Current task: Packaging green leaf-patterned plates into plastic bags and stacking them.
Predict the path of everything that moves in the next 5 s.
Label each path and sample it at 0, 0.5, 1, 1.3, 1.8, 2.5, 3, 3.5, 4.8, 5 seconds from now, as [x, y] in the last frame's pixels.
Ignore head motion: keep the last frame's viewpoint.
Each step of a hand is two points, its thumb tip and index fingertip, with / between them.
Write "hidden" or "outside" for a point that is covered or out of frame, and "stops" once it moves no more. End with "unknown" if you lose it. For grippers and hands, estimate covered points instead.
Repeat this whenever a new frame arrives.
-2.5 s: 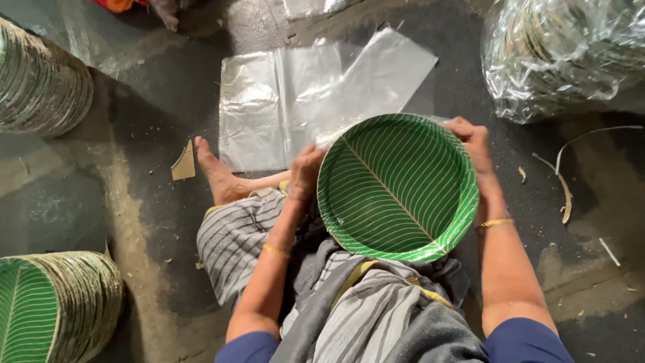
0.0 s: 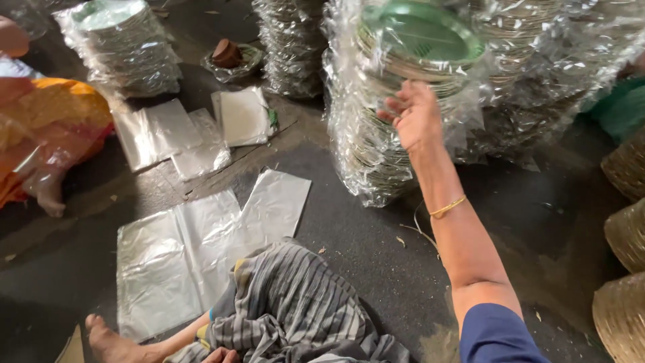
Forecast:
bundle of green leaf-patterned plates: hidden hidden hidden hidden hidden outside outside hidden [293, 281] [291, 287]
right hand: [419, 78]/[415, 80] [402, 44]/[396, 48] unknown

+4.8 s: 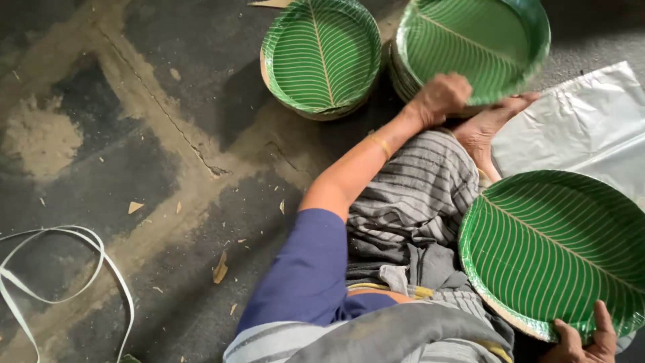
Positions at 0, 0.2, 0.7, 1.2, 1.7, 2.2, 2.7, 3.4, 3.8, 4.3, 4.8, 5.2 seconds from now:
bundle of green leaf-patterned plates: [554, 254] [549, 253] [542, 246] [568, 294] [564, 233] [533, 231] [528, 232] [527, 238] [536, 230] [525, 235] [518, 248] [520, 240]
green leaf-patterned plate: [321, 53] [321, 53] [317, 50] [549, 217] [532, 213] [388, 90] [264, 170] stops
green leaf-patterned plate: hidden hidden hidden hidden hidden hidden [316, 58] [313, 53] [514, 234] [515, 236] hidden hidden
green leaf-patterned plate: hidden hidden hidden hidden hidden hidden hidden hidden [315, 56] [313, 32] [531, 249] [520, 240]
left hand: [451, 108]/[457, 103] [434, 97]/[443, 88] [341, 82]/[341, 84] [522, 261]/[532, 257] [499, 281]/[487, 267] [355, 137]/[344, 144] [330, 150]/[314, 141] [331, 69]/[331, 72] [401, 165]/[403, 147] [313, 65]/[312, 70] [386, 171]/[390, 144] [319, 99]/[316, 99]
right hand: [558, 326]/[592, 308] [555, 325]/[583, 304] [548, 314]/[573, 291] [617, 307]/[598, 280] [553, 275]/[565, 275] [557, 292]/[619, 277] [541, 294]/[553, 278] [545, 294]/[555, 281] [631, 313]/[582, 288] [562, 309]/[560, 299] [568, 302]/[576, 295] [547, 315]/[551, 309]

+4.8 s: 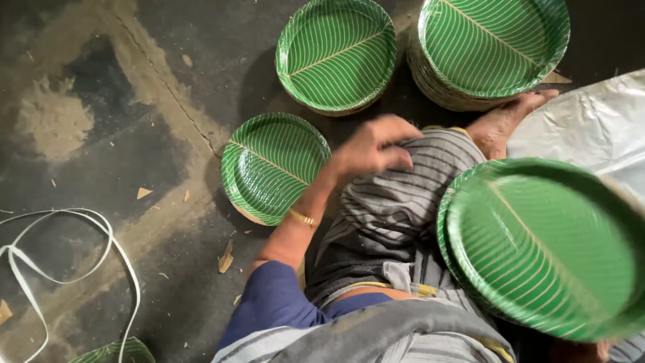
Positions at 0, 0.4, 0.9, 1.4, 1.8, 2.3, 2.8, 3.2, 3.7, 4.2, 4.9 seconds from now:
bundle of green leaf-patterned plates: [534, 247] [536, 238] [542, 221] [596, 256] [592, 233] [588, 229] [601, 235] [591, 236] [610, 248] [594, 237] [607, 247]
green leaf-patterned plate: [549, 248] [537, 238] hidden hidden hidden hidden hidden hidden hidden hidden hidden
green leaf-patterned plate: [336, 54] [333, 45] [605, 231] outside hidden hidden hidden hidden hidden hidden hidden
left hand: [402, 166]/[407, 138] [332, 90]/[329, 90] [471, 253]/[472, 249] [489, 288]/[501, 271] [554, 263]/[563, 254] [535, 243]/[544, 244] [506, 208]/[512, 208] [551, 261]/[554, 258] [509, 204]/[516, 205] [556, 275]/[531, 261] [501, 195]/[506, 194]
right hand: [586, 304]/[595, 297] [561, 315]/[566, 310] [558, 296]/[565, 290] [629, 332]/[610, 315] [607, 275]/[612, 253] [540, 268]/[609, 250] [535, 272]/[613, 256] [526, 283]/[607, 258] [570, 283]/[608, 268] [534, 285]/[604, 263] [573, 286]/[600, 269]

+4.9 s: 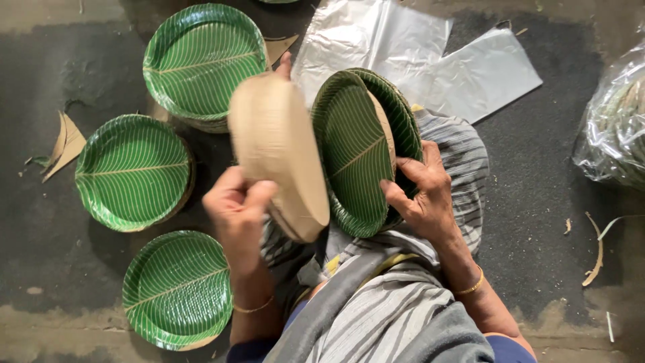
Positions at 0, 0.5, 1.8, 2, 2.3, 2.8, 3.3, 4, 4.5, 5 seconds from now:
bundle of green leaf-patterned plates: [365, 149] [349, 145] [487, 166] [474, 169] [474, 179] [494, 184] [493, 172] [492, 172] [488, 176] [501, 179]
clear plastic bag: hidden hidden hidden hidden hidden [380, 52] [380, 52] [383, 50] [384, 52] [448, 110]
left hand: [276, 184]/[278, 181] [354, 197]/[342, 185] [425, 148]/[418, 109] [417, 142]/[413, 134] [413, 158]/[412, 146] [391, 98]/[393, 102] [395, 99]/[393, 92] [404, 95]/[401, 85] [372, 54]/[371, 58] [424, 151]/[426, 148]
right hand: [383, 186]/[386, 161] [361, 203]/[389, 132] [533, 192]/[545, 177] [512, 202]/[520, 189] [500, 202]/[546, 183] [423, 170]/[466, 132] [421, 164]/[462, 127] [418, 164]/[459, 127] [415, 165]/[453, 125] [483, 168]/[464, 139]

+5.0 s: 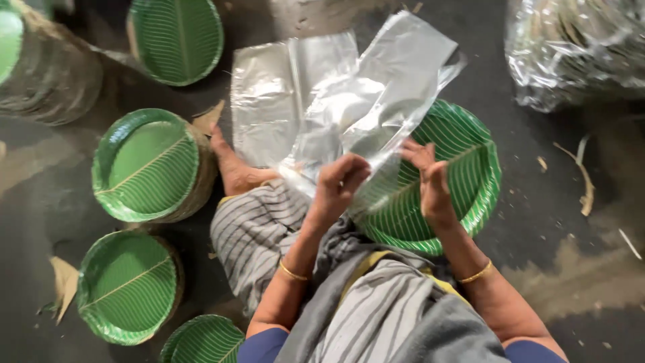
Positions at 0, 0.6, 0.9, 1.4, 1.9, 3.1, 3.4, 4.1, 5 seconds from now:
clear plastic bag: [363, 131] [381, 149] [381, 156] [329, 177] [391, 160] [381, 170] [394, 151] [431, 51] [411, 105]
left hand: [366, 172]/[365, 169] [407, 207]/[398, 196] [394, 192]/[387, 188] [218, 139]/[220, 139] [335, 155]/[332, 146] [307, 167]/[321, 151] [324, 179]/[334, 173] [332, 96]/[346, 65] [359, 141]/[342, 144]
right hand: [414, 171]/[393, 147] [423, 172]/[422, 175] [409, 179]/[405, 190] [456, 171]/[454, 178] [417, 185]/[418, 186] [417, 176]/[407, 184] [454, 134]/[448, 123] [491, 94]/[492, 78] [483, 127]/[464, 94]

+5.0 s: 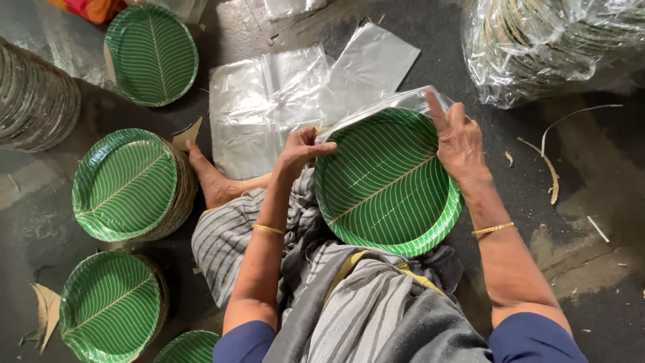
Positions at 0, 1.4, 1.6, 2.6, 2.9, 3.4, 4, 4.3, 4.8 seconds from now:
bundle of green leaf-patterned plates: [389, 182] [424, 107] [415, 121] hidden hidden hidden hidden hidden hidden
clear plastic bag: [381, 109] [422, 98] [405, 131] hidden hidden hidden hidden hidden hidden
thin bunch of green plates: hidden hidden hidden [150, 164] [150, 177] [113, 186] [227, 203] [217, 211] [247, 243]
left hand: [334, 146]/[318, 149] [295, 100]/[291, 106] [301, 161]/[298, 163] [291, 183]/[288, 180] [216, 178]/[213, 176] [162, 184]/[154, 179] [318, 193]/[316, 180] [298, 197]/[296, 176] [255, 265]/[241, 249]
right hand: [451, 128]/[431, 97] [568, 72]/[564, 74] [509, 140]/[508, 134] [488, 74]/[470, 66] [396, 175]/[381, 163] [357, 179]/[340, 168] [294, 157]/[280, 130] [286, 181]/[273, 138] [317, 192]/[293, 160]

